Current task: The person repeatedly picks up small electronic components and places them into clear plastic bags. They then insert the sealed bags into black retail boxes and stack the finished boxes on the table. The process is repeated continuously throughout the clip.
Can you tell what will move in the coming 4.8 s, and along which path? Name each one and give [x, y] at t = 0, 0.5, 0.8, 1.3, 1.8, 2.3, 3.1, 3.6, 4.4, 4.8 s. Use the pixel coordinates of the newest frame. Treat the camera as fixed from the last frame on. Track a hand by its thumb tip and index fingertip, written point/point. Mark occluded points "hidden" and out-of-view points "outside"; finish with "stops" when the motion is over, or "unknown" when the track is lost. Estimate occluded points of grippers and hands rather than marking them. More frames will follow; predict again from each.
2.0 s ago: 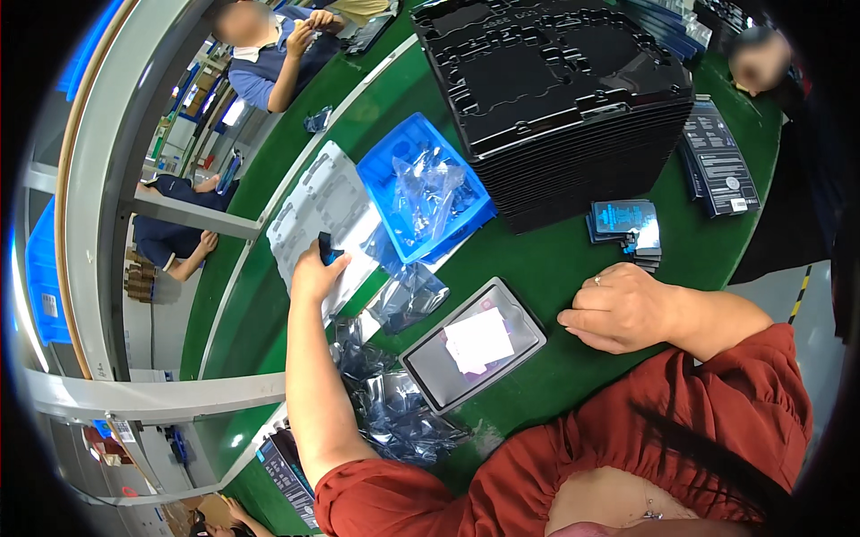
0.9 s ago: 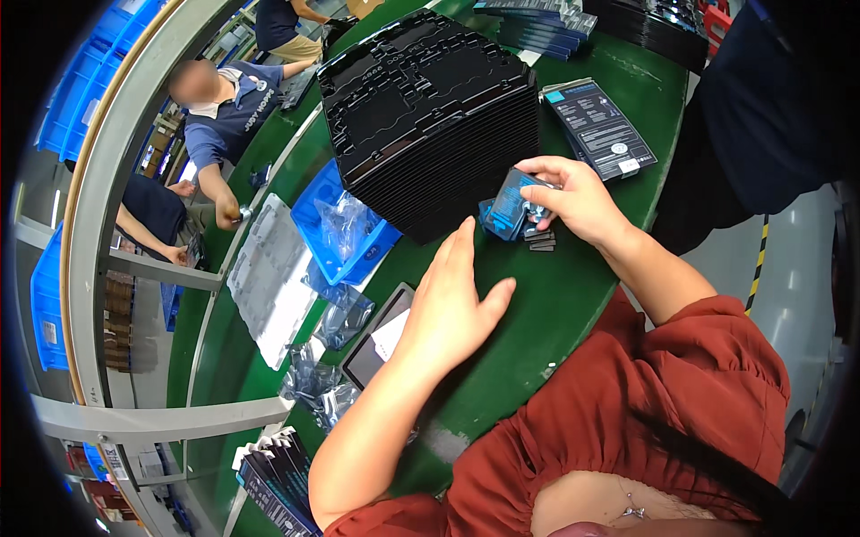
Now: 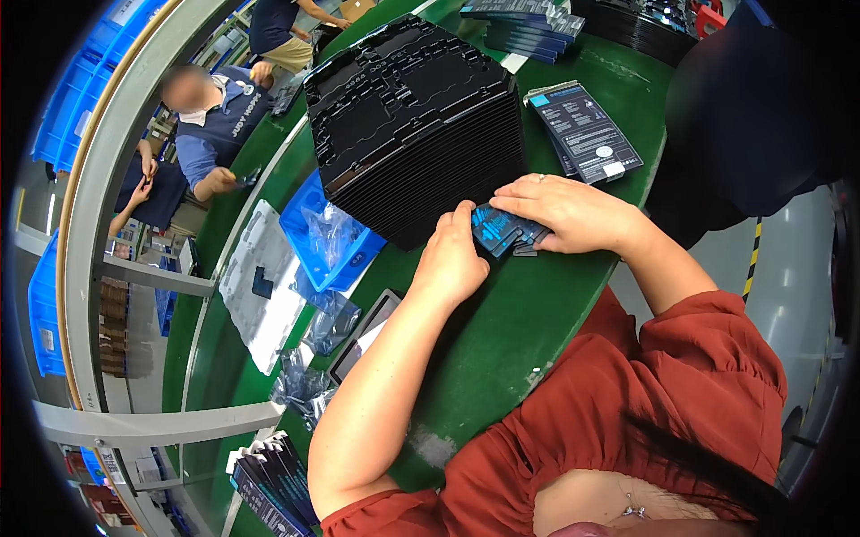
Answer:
black retail box: [586, 132] [586, 132] [586, 132] [586, 132] [571, 128] [419, 215] [409, 422] [446, 447] [411, 475] [260, 508]
black plastic tray with white leaflet: hidden hidden hidden hidden hidden hidden hidden hidden [452, 412] [382, 360]
translucent anti-static bag: hidden hidden hidden hidden hidden hidden hidden hidden [448, 414] [391, 354]
left hand: [475, 263]/[465, 203] [487, 264]/[465, 220] [484, 263]/[451, 217] [481, 265]/[450, 218] [450, 397]/[413, 336] [299, 392]/[275, 384] [390, 414]/[381, 378] [430, 439]/[431, 401] [397, 452]/[396, 432] [234, 509]/[231, 496]
right hand: [539, 243]/[498, 202] [532, 260]/[510, 194] [526, 258]/[488, 201] [526, 253]/[493, 197] [575, 180]/[591, 123] [497, 323]/[468, 219] [422, 376]/[400, 375] [475, 414]/[453, 421] [512, 404]/[424, 405] [447, 349]/[364, 329]

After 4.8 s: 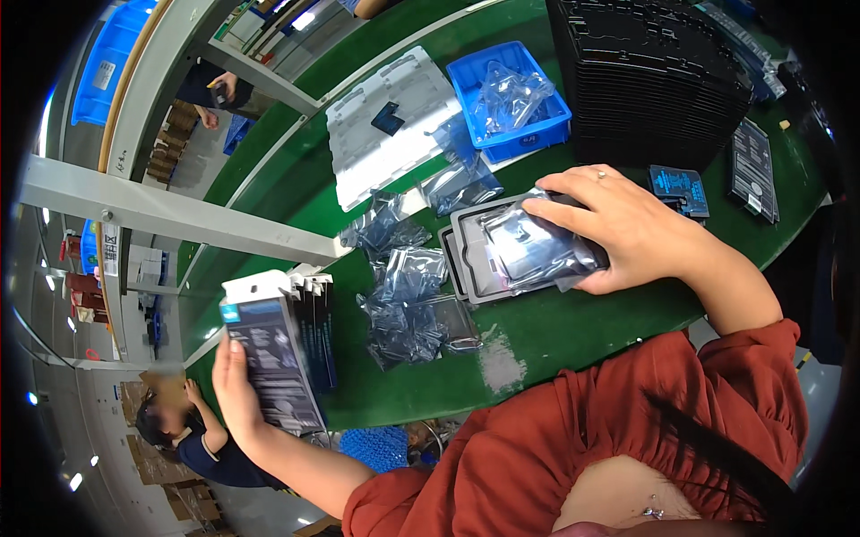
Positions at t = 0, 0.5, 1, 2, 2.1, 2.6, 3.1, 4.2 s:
black plastic tray with white leaflet: [464, 262] [464, 262] [464, 262] [464, 262] [464, 262] [502, 235] [494, 210] [500, 213]
black plastic tray with white leaflet: [527, 247] [519, 251] [543, 329] [532, 279] stops
translucent anti-static bag: [537, 246] [531, 251] [550, 329] [525, 290] [501, 306] [447, 323] [484, 284] [442, 321]
blue L-shaped electronic component: hidden hidden hidden [523, 287] [498, 307] [449, 326] [487, 280] [442, 324]
left hand: [231, 343]/[233, 327] [217, 331]/[194, 317] [457, 319]/[453, 267] [516, 362]/[543, 356] [488, 348]/[523, 323] [411, 303]/[423, 289] [460, 269]/[469, 262] [412, 272]/[428, 281]
right hand: [585, 273]/[534, 203] [577, 275]/[523, 218] [591, 354]/[546, 310] [560, 312]/[541, 244] [552, 341]/[544, 279] [539, 296]/[506, 261] [532, 243]/[495, 224] [574, 426]/[597, 410]

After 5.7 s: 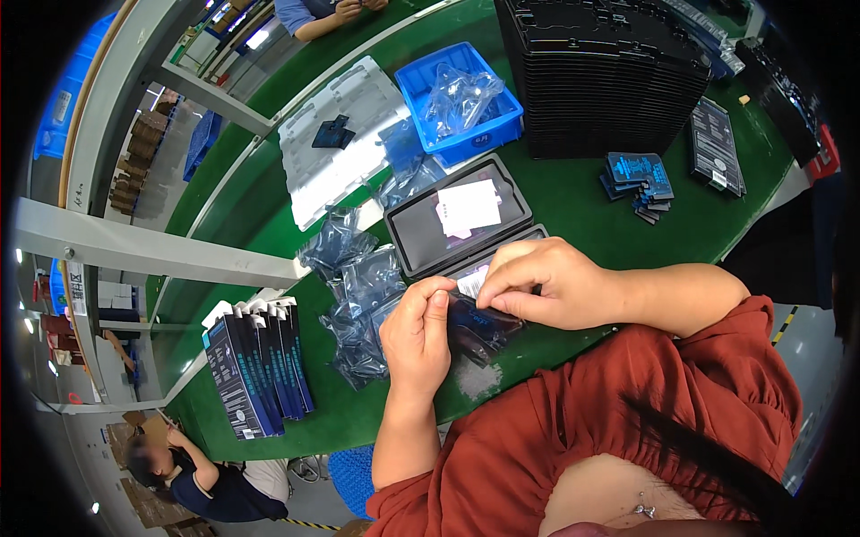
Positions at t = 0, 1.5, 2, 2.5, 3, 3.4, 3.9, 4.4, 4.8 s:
translucent anti-static bag: [477, 326] [354, 327] [410, 312] hidden hidden hidden hidden hidden hidden
blue L-shaped electronic component: [480, 324] [645, 154] [638, 163] stops
black retail box: hidden hidden hidden [734, 128] [716, 131] [560, 211] [504, 309] [513, 373] [504, 389]
left hand: [440, 289]/[447, 283] [287, 311]/[276, 294] [392, 304]/[379, 271] [464, 321]/[467, 301] [471, 324]/[473, 307] [490, 311]/[476, 250] [434, 309]/[442, 281] [474, 346]/[484, 331] [483, 355]/[484, 346]
right hand: [498, 309]/[488, 303] [672, 146]/[657, 129] [672, 154]/[679, 130] [690, 148]/[694, 137] [704, 163]/[721, 133] [554, 320]/[556, 258] [576, 301]/[562, 275] [584, 347]/[567, 350] [610, 387]/[601, 357]

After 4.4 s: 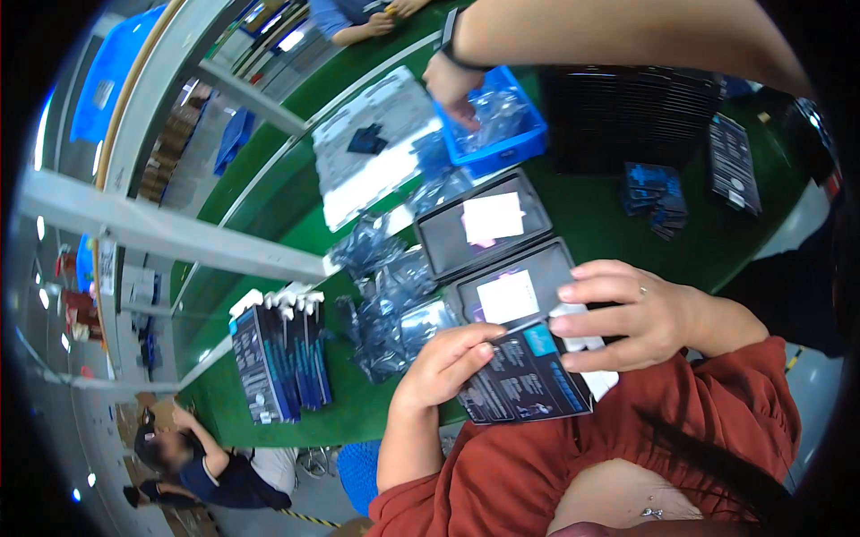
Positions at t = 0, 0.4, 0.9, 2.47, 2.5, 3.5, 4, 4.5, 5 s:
black retail box: [524, 373] [515, 390] [432, 398] [244, 362] stops
black plastic tray with white leaflet: hidden hidden [538, 341] [468, 226] [469, 225] [480, 222] stops
translucent anti-static bag: hidden hidden [539, 335] [463, 224] [465, 224] [518, 356] [511, 404] [469, 355] [494, 342]
blue L-shaped electronic component: hidden hidden [535, 342] [461, 230] [462, 229] [525, 348] [512, 397] [462, 347] [485, 340]
left hand: [491, 348]/[502, 335] [499, 357]/[500, 349] [398, 371]/[400, 353] [478, 302]/[472, 280] [488, 300]/[483, 280] [515, 309]/[512, 307] [536, 356]/[532, 361] [434, 287]/[446, 295] [468, 300]/[470, 301]
right hand: [594, 354]/[577, 356] [616, 396]/[609, 366] [605, 352]/[551, 306] [503, 236]/[490, 207] [501, 232]/[490, 204] [523, 316]/[524, 300] [549, 366]/[568, 352] [576, 424]/[601, 409] [515, 335]/[503, 330]

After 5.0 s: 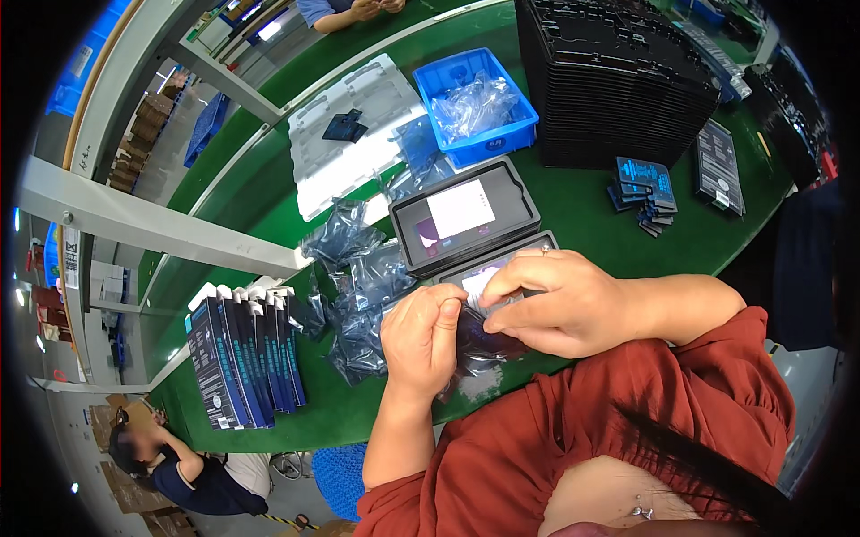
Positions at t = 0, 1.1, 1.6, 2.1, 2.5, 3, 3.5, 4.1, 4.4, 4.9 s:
translucent anti-static bag: [481, 338] [491, 338] [499, 346] [358, 300] [355, 326] hidden hidden hidden hidden hidden
blue L-shaped electronic component: [484, 337] [500, 333] [519, 323] [658, 169] stops
black retail box: [719, 166] [719, 166] [719, 166] [719, 166] [719, 166] [711, 154] [689, 161] [516, 336] [524, 359] [510, 403]
left hand: [456, 295]/[458, 295] [477, 299]/[477, 296] [498, 305]/[498, 298] [302, 283]/[305, 271] [282, 285]/[271, 268] [369, 292]/[351, 264] [500, 334]/[478, 279] [481, 324]/[473, 283] [482, 345]/[490, 310] [496, 364]/[501, 346]
right hand: [509, 331]/[498, 326] [517, 325]/[517, 313] [509, 326]/[519, 314] [670, 165]/[664, 140] [692, 165]/[701, 147] [685, 182]/[717, 158] [670, 278]/[711, 208] [565, 319]/[553, 299] [584, 344]/[574, 340] [598, 399]/[587, 369]

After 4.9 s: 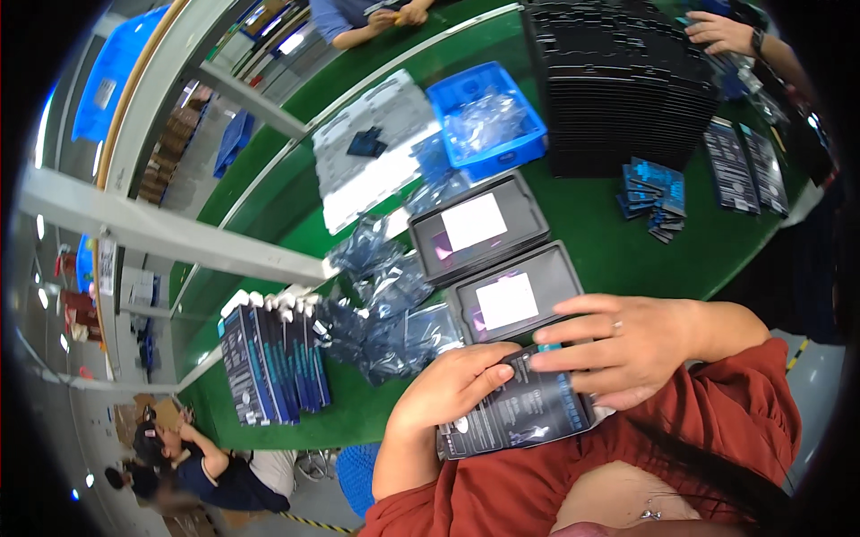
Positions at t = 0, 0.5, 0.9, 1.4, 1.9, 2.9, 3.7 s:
black retail box: [517, 407] [445, 415] [225, 368] [239, 370] stops
black plastic tray with white leaflet: hidden [551, 357] [544, 272] [489, 270] [499, 305] [513, 304] [538, 292]
anti-static bag with blue component: hidden [550, 357] [560, 271] [500, 267] [510, 302] [523, 301] [491, 317]
left hand: [506, 369]/[513, 352] [430, 383]/[427, 359] [191, 362]/[188, 350] [441, 317]/[408, 266] [412, 286]/[387, 259] [482, 329]/[475, 299] [481, 341]/[487, 316]
right hand: [601, 406]/[592, 376] [606, 370]/[552, 336] [598, 314]/[563, 248] [546, 293]/[504, 241] [554, 325]/[509, 285] [556, 333]/[523, 291] [547, 402]/[552, 388]

